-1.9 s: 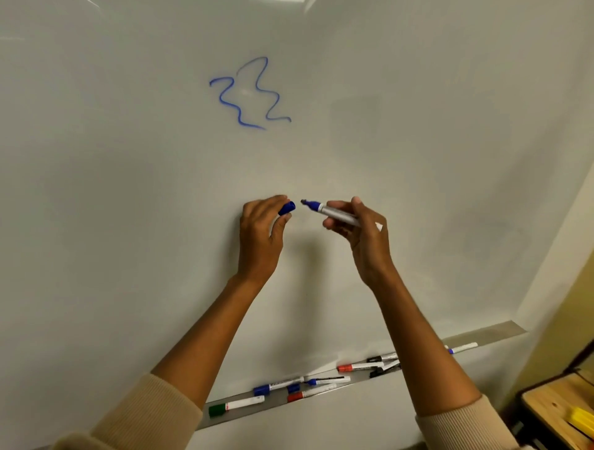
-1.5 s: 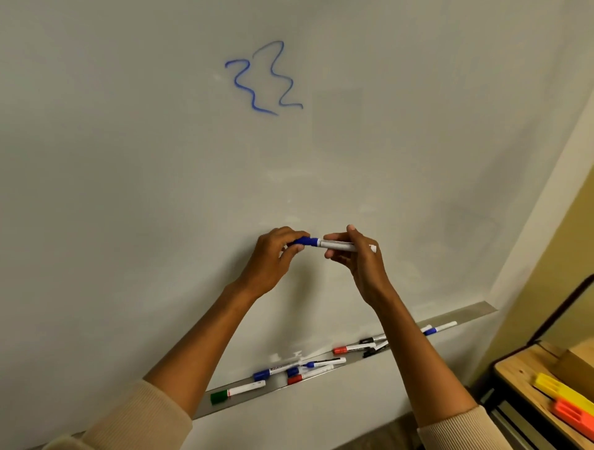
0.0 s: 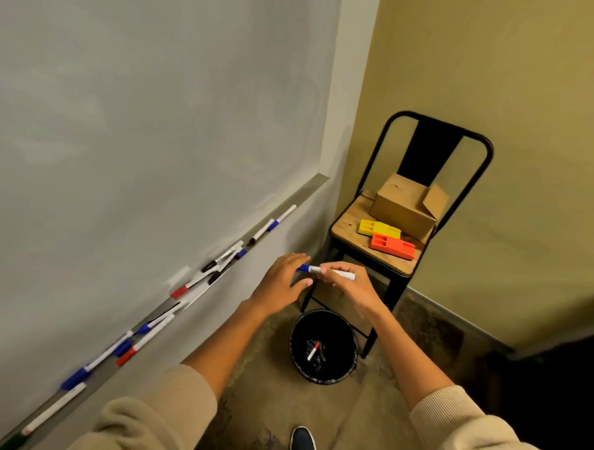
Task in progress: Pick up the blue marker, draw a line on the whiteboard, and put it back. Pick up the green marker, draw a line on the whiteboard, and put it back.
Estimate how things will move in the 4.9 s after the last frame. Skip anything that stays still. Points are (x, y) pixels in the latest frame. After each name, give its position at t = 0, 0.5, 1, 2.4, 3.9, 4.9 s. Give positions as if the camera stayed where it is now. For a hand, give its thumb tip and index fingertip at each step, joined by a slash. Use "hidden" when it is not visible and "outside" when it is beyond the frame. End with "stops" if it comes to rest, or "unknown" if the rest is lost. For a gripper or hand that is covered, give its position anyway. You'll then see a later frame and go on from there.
blue whiteboard marker: (327, 272) (340, 313) (317, 356) stops
green whiteboard marker: (46, 413) (46, 413) (46, 413) (46, 413) (119, 303) (123, 155)
left hand: (310, 280)/(308, 257) (322, 291)/(315, 267) (290, 294)/(280, 267) outside (61, 360)/(66, 352) outside
right hand: (322, 271)/(319, 269) (347, 305)/(348, 294) (314, 292)/(322, 269) (39, 442)/(33, 408) (81, 316)/(82, 331) (75, 153)/(69, 152)

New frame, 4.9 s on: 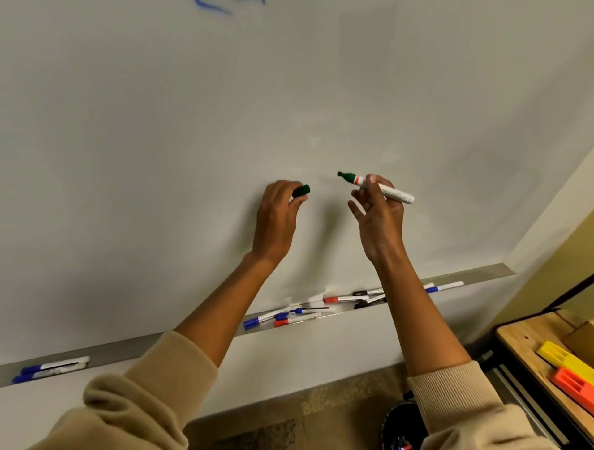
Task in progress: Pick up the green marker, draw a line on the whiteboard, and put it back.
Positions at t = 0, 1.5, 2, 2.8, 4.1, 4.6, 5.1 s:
green whiteboard marker: (376, 188) (317, 30) (353, 133) (357, 276) (462, 393) (440, 446) hidden
left hand: (301, 195)/(300, 190) (263, 104)/(259, 79) (281, 154)/(278, 141) (351, 280)/(352, 277) (417, 373)/(413, 338) (424, 386)/(421, 351) (362, 347)/(353, 314)
right hand: (368, 180)/(366, 179) (311, 33)/(313, 3) (364, 124)/(342, 123) (376, 264)/(360, 278) (449, 389)/(456, 377) (465, 393)/(495, 379) (377, 339)/(393, 319)

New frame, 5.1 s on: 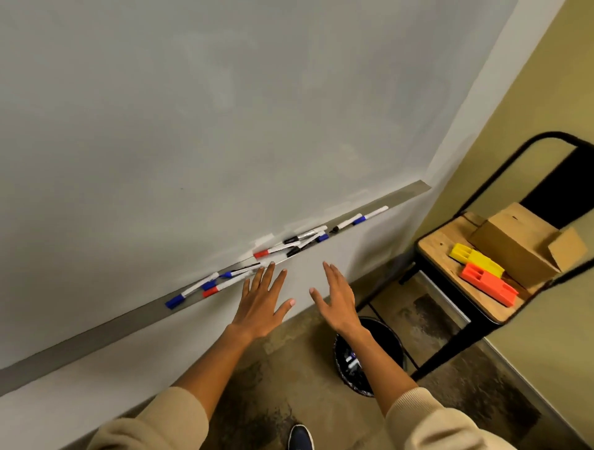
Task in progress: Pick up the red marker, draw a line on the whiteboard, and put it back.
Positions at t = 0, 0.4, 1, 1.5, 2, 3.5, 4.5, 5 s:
red whiteboard marker: (226, 283) (226, 283) (226, 283) (209, 263) (220, 233) (161, 8) hidden outside
left hand: (294, 299)/(283, 267) (219, 305)/(205, 275) (175, 321)/(163, 296) (184, 286)/(178, 262) (198, 235)/(205, 239) (91, 44)/(99, 42) outside outside
right hand: (309, 286)/(324, 262) (233, 291)/(235, 262) (237, 284)/(223, 277) (214, 269)/(206, 263) (228, 225)/(227, 228) (186, 5)/outside outside outside

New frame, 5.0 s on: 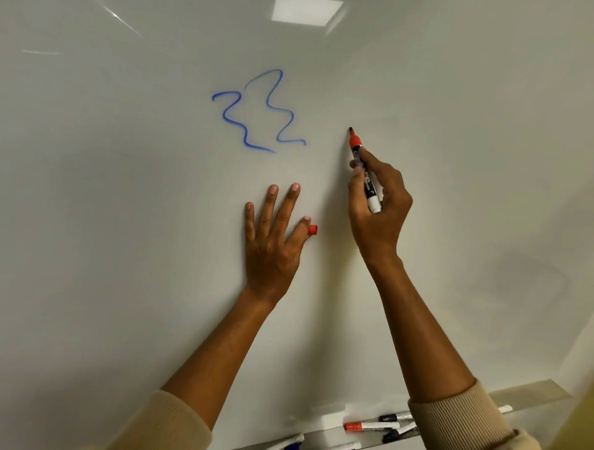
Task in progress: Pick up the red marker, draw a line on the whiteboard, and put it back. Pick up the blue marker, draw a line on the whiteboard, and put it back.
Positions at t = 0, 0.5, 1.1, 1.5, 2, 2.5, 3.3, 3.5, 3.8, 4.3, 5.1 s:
red whiteboard marker: (366, 172) (408, 264) (424, 396) (444, 436) outside outside outside hidden hidden hidden hidden
blue whiteboard marker: (286, 443) (286, 443) (286, 443) (286, 443) (286, 443) (286, 443) (286, 443) (286, 443) (286, 443) outside (237, 444)
left hand: (309, 226)/(305, 221) (331, 264)/(325, 261) (383, 385)/(385, 373) (442, 441)/(438, 427) outside outside outside outside outside outside outside/(211, 440)
right hand: (360, 171)/(363, 152) (414, 245)/(386, 245) (441, 373)/(408, 394) (451, 404)/(433, 430) outside outside outside outside outside/(318, 447) outside/(260, 448) outside/(220, 445)

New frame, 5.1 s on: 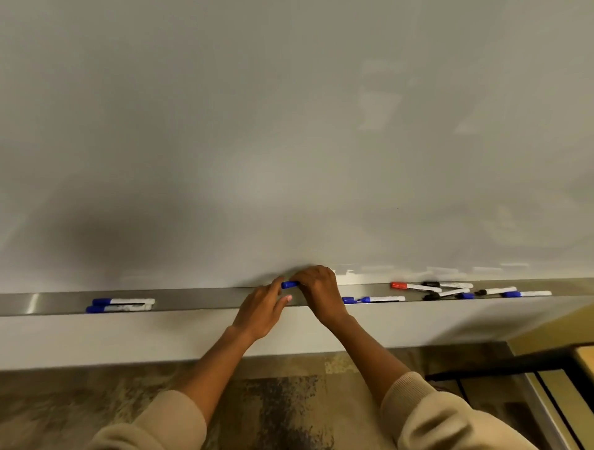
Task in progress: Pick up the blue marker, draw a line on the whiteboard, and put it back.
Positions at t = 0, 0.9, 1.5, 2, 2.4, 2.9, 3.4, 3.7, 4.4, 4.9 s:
blue whiteboard marker: (304, 282) (428, 256) (466, 254) (589, 202) outside outside outside outside outside (561, 301)
left hand: (288, 295)/(282, 276) (401, 264)/(394, 276) (446, 259)/(431, 270) (439, 216)/(429, 222) (473, 118)/(465, 106) (480, 54)/(497, 3) (476, 52)/(493, 4) (476, 55)/(496, 8) (451, 214)/(458, 203) (478, 288)/(482, 294)
right hand: (292, 292)/(290, 281) (429, 247)/(411, 256) (464, 244)/(440, 247) (587, 194)/(558, 195) (565, 101)/(556, 101) outside outside outside (577, 197)/(541, 211) (543, 273)/(511, 291)

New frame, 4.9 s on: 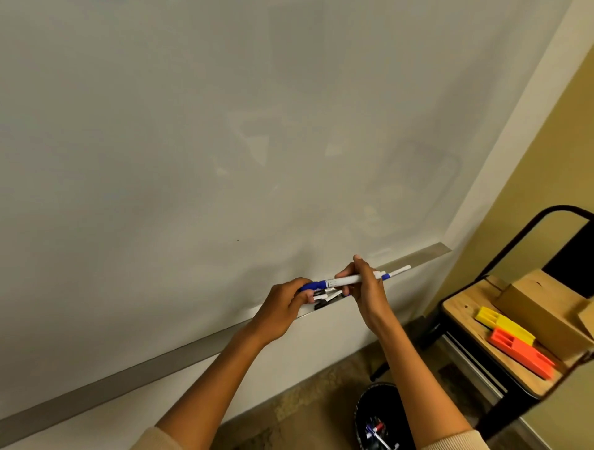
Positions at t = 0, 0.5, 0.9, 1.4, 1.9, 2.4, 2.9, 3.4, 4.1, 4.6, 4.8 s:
blue whiteboard marker: (342, 281) (369, 297) (393, 302) (424, 351) (410, 420) (410, 420) hidden hidden hidden hidden hidden
blue whiteboard marker: (274, 324) (274, 324) (274, 324) (274, 324) (274, 324) (274, 324) (274, 324) (272, 326) (287, 301) (260, 255) (260, 225)
blue marker cap: (243, 338) (243, 338) (243, 338) (243, 338) (243, 338) (243, 338) (243, 338) (243, 338) (249, 335) (250, 278) (240, 242)
left hand: (311, 288)/(318, 292) (358, 296)/(356, 296) (377, 301)/(370, 303) (375, 351)/(361, 323) (383, 367)/(368, 332) (327, 354)/(309, 323) (254, 352)/(239, 329) (243, 352)/(230, 332) (244, 350)/(243, 343) (250, 281)/(248, 272) (243, 246)/(238, 234)
right hand: (355, 258)/(337, 282) (372, 286)/(360, 299) (391, 292)/(380, 304) (412, 352)/(406, 342) (422, 381)/(444, 360) (338, 349)/(351, 321) (280, 336)/(274, 313) (283, 331)/(269, 320) (285, 307)/(287, 296) (259, 251)/(256, 246) (267, 216)/(253, 208)

